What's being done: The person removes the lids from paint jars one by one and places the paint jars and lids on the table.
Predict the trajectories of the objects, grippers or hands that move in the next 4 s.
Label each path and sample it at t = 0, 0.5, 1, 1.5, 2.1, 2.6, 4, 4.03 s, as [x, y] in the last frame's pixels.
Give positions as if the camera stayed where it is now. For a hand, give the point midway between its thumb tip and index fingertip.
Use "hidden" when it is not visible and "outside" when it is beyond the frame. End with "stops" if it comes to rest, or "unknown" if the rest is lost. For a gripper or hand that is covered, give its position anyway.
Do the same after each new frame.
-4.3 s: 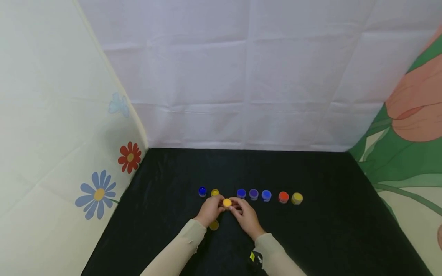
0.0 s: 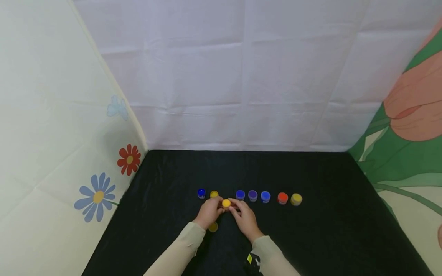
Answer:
orange-yellow paint jar: [226, 207] [226, 206] [226, 206] [226, 207] [226, 206] [227, 206] [229, 198] [229, 198]
orange-yellow jar lid: [227, 203] [226, 203] [226, 203] [226, 203] [228, 200] [236, 206] [226, 227] [226, 227]
left hand: [234, 208] [234, 207] [234, 207] [234, 207] [234, 207] [235, 209] [235, 198] [235, 198]
right hand: [238, 204] [237, 205] [237, 205] [236, 204] [237, 202] [244, 208] [234, 229] [234, 229]

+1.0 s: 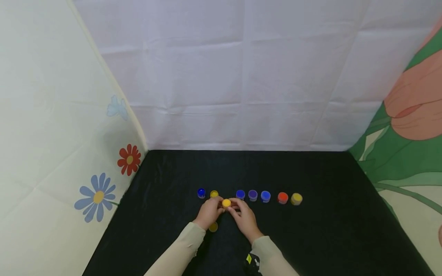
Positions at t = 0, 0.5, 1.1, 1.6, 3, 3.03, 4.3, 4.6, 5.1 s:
orange-yellow paint jar: [226, 206] [226, 207] [226, 206] [227, 206] [229, 198] [229, 198] [227, 195] stops
orange-yellow jar lid: [227, 202] [226, 202] [228, 200] [236, 206] [226, 226] stops
left hand: [234, 207] [234, 207] [234, 207] [235, 208] [236, 198] [235, 198] [243, 203] stops
right hand: [237, 205] [236, 204] [237, 202] [244, 207] [234, 228] [234, 229] [250, 213] [256, 207] [255, 204]

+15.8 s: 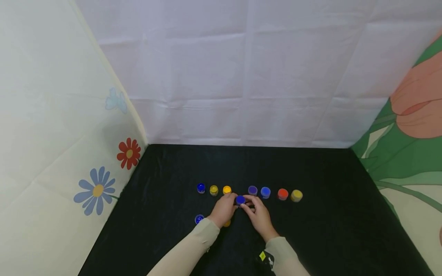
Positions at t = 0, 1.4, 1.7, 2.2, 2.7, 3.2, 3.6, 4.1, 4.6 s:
dark blue paint jar: [240, 203] [241, 202] [241, 199] [240, 196] [240, 194] stops
dark blue jar lid: [240, 199] [250, 203] [249, 210] [242, 216] [239, 221] stops
left hand: [247, 203] [249, 204] [248, 201] [247, 198] [246, 195] [246, 194] [246, 196] [250, 201] [258, 200]
right hand: [251, 201] [260, 206] [258, 211] [249, 219] [246, 223] [245, 224] [245, 223] [260, 209] [267, 202]

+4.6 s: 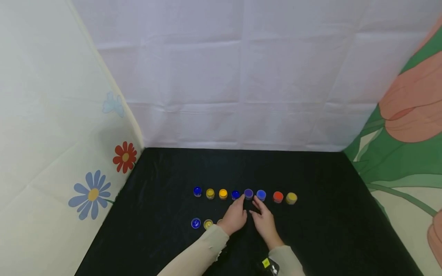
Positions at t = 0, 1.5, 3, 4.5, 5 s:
purple paint jar with lid: [249, 194] [248, 203] stops

